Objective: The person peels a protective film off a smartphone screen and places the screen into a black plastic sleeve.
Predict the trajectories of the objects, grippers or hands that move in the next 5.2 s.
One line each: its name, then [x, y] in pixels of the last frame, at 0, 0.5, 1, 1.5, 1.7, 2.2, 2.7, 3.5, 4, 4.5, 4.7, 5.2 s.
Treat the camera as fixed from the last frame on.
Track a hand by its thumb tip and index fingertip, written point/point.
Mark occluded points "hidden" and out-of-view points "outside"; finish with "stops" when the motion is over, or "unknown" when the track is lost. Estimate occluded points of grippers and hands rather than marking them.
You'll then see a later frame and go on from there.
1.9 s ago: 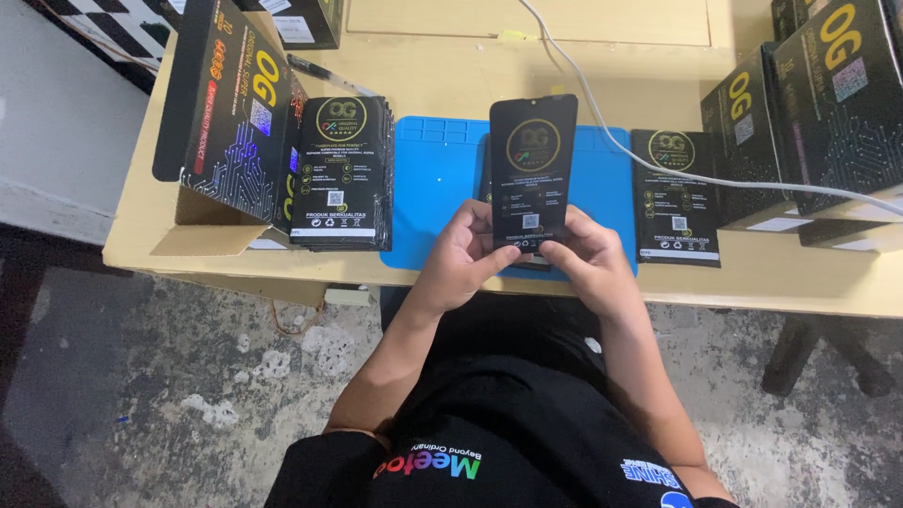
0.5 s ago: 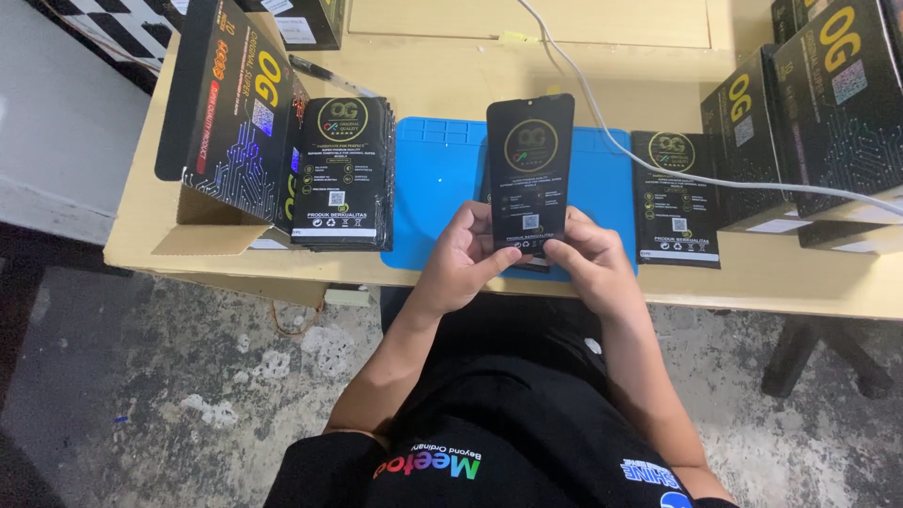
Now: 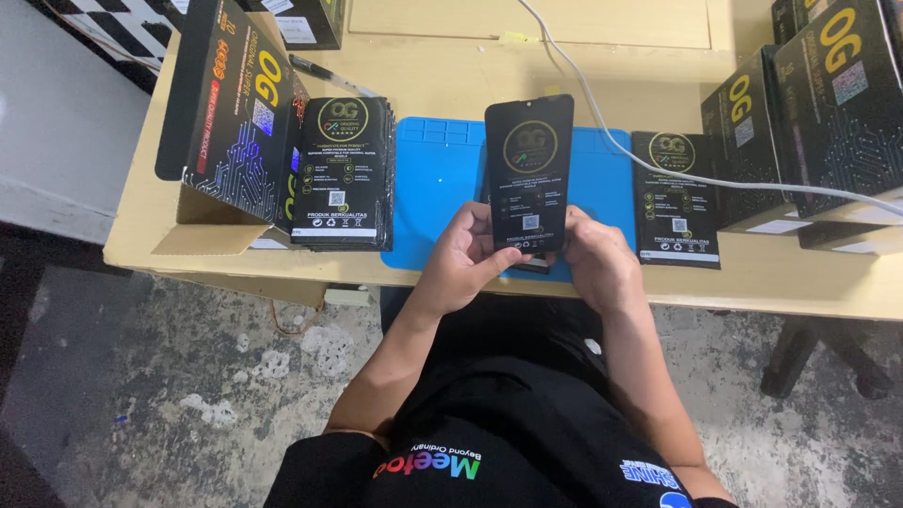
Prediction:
smartphone screen: [529, 175] [553, 193] [559, 197] [556, 194] [563, 192] [550, 193] [490, 182] [467, 185] [469, 184] [464, 182] stops
left hand: [519, 252]/[507, 226] [524, 267]/[514, 236] [525, 266]/[519, 239] [525, 265]/[520, 236] [527, 267]/[519, 234] [537, 273]/[530, 199] [487, 246]/[513, 208] [482, 284]/[484, 205] [474, 277]/[484, 192] [475, 283]/[482, 198] [476, 282]/[484, 199] [471, 279]/[476, 191]
right hand: [578, 229]/[538, 229] [563, 235]/[555, 209] [577, 215]/[561, 206] [572, 229]/[558, 203] [567, 235]/[563, 209] [545, 252]/[539, 219] [501, 289]/[492, 246] [512, 312]/[483, 278] [512, 307]/[486, 271] [526, 293]/[499, 267] stops

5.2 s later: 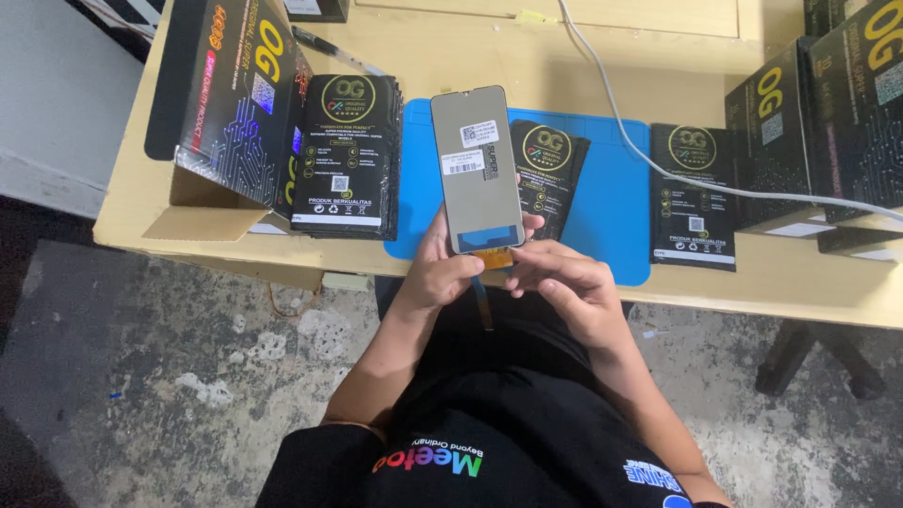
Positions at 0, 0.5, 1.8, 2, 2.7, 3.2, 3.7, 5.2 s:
smartphone screen: [478, 171] [478, 171] [478, 167] [478, 165] [475, 165] [474, 167] [473, 168] [504, 178]
left hand: [485, 273]/[493, 181] [483, 276]/[495, 187] [476, 259]/[491, 178] [468, 251]/[492, 177] [462, 243]/[487, 170] [463, 247]/[490, 168] [464, 245]/[489, 167] [506, 287]/[512, 209]
right hand: [542, 283]/[516, 255] [539, 285]/[516, 256] [518, 299]/[492, 266] [513, 302]/[485, 267] [512, 317]/[482, 303] [513, 323]/[486, 325] [520, 341]/[488, 342] [509, 287]/[505, 261]

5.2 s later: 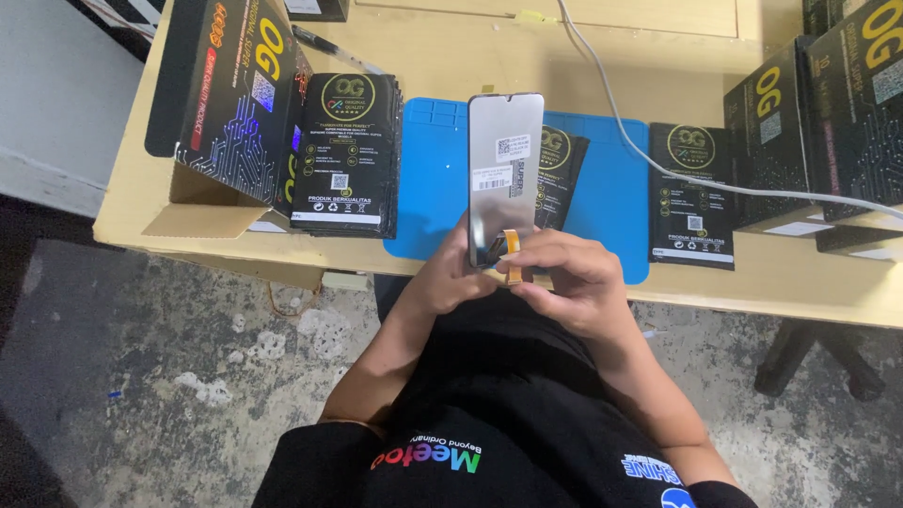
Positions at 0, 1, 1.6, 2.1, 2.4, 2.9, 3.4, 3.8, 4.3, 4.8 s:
smartphone screen: [504, 178] [505, 180] [491, 172] [499, 172] [502, 169] [494, 171] [492, 171] [489, 168] [490, 167] [481, 172]
left hand: [506, 287]/[512, 209] [515, 269]/[519, 214] [497, 250]/[499, 192] [498, 246]/[505, 186] [496, 239]/[506, 187] [495, 245]/[499, 184] [493, 248]/[501, 188] [507, 250]/[508, 189] [498, 241]/[501, 185] [494, 253]/[497, 195]
right hand: [508, 288]/[505, 261] [512, 287]/[508, 266] [497, 265]/[532, 194] [489, 260]/[537, 172] [486, 257]/[536, 168] [492, 259]/[540, 175] [502, 258]/[536, 183] [502, 258]/[530, 183] [498, 252]/[532, 181] [508, 255]/[517, 208]

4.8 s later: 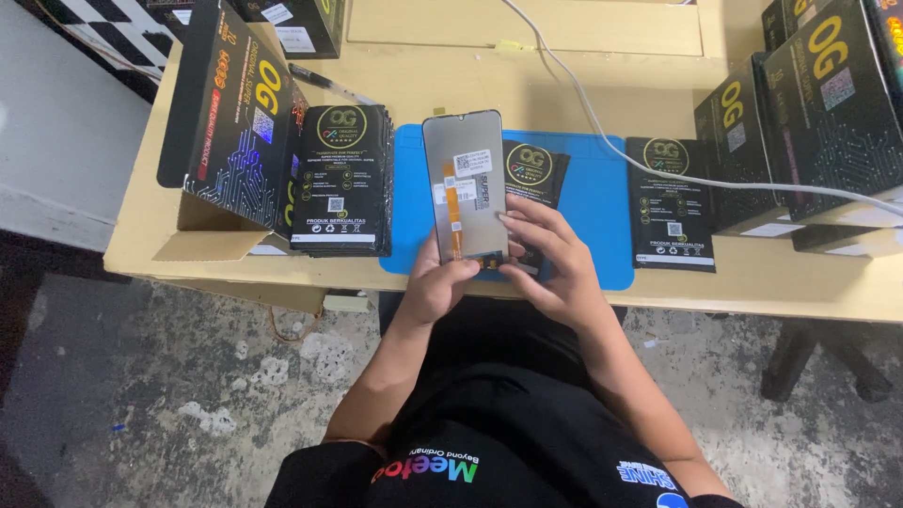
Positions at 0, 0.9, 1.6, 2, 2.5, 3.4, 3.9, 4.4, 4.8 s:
smartphone screen: [467, 189] [465, 184] [476, 188] [487, 190] [490, 205] [518, 238] [525, 244] [525, 220] [526, 218]
left hand: [483, 265]/[483, 210] [475, 254]/[475, 202] [498, 254]/[472, 183] [501, 262]/[476, 173] [505, 272]/[492, 168] [505, 301]/[498, 209] [516, 304]/[515, 209] [501, 282]/[479, 192] [517, 281]/[500, 196]
right hand: [496, 266]/[501, 220] [489, 273]/[504, 200] [493, 268]/[524, 196] [510, 273]/[507, 245] [514, 293]/[499, 297] [543, 219]/[526, 226] [577, 221]/[518, 177] [560, 210]/[584, 159] [515, 247]/[566, 171]

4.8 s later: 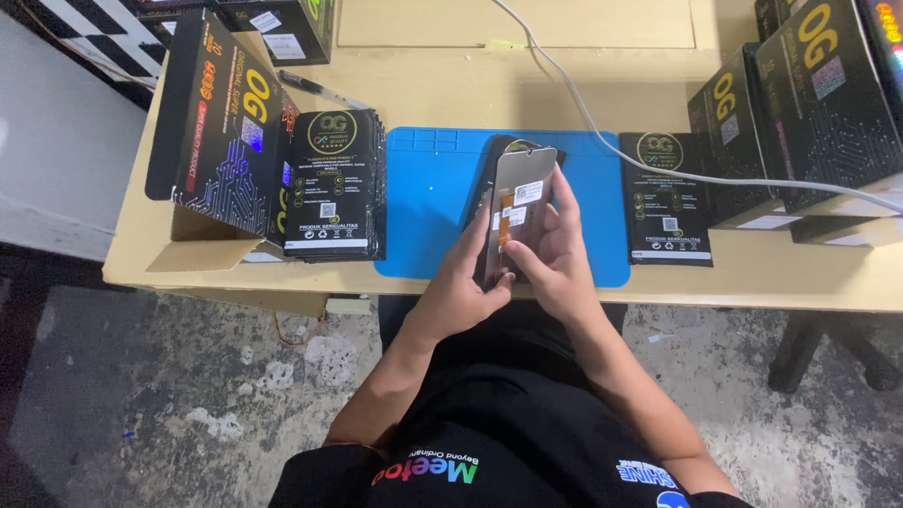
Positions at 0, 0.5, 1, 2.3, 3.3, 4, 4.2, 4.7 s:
smartphone screen: [518, 214] [537, 210] [538, 205] [488, 275] [500, 260] [581, 220] [573, 226] [532, 192]
left hand: [512, 278]/[491, 193] [538, 290]/[546, 246] [538, 297]/[552, 276] [462, 269]/[456, 261] [495, 279]/[494, 267] [520, 271]/[540, 275] [514, 265]/[522, 265] [484, 246]/[486, 238]
right hand: [508, 244]/[557, 166] [539, 237]/[560, 177] [542, 239]/[556, 179] [503, 298]/[491, 203] [507, 286]/[511, 191] [555, 232]/[580, 196] [554, 245]/[573, 213] [582, 238]/[582, 186]

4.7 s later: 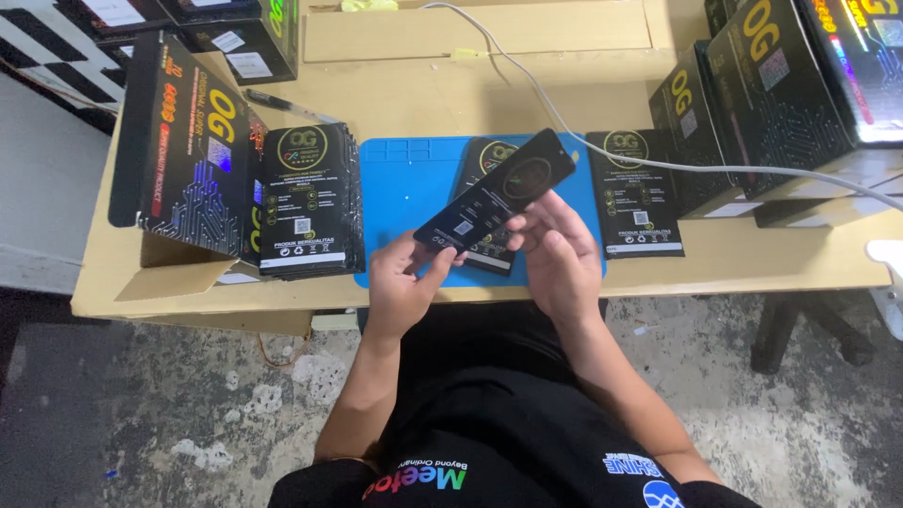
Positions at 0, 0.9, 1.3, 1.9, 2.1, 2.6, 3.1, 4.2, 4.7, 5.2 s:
smartphone screen: [497, 195] [493, 199] [554, 228] [636, 258] [632, 263] [653, 242] [626, 220] [589, 227] hidden hidden
black plastic sleeve with gold OG logo: [487, 167] [487, 167] [487, 167] [489, 205] [479, 239] [478, 251] [490, 258] [497, 242] [491, 232] [489, 209]
left hand: [453, 250]/[454, 243] [446, 258]/[445, 240] [496, 279]/[493, 259] [518, 250]/[483, 171] [469, 290]/[487, 194] [494, 293]/[486, 209] [492, 301]/[508, 225] [514, 288]/[520, 207] [518, 283]/[482, 190] [534, 251]/[457, 156]
right hand: [548, 236]/[544, 186] [545, 230]/[534, 212] [558, 257]/[553, 250] [616, 267]/[614, 260] [617, 267]/[612, 259] [637, 262]/[636, 249] [618, 244]/[610, 246] [612, 255]/[626, 199] [560, 290]/[559, 226] [532, 331]/[547, 234]

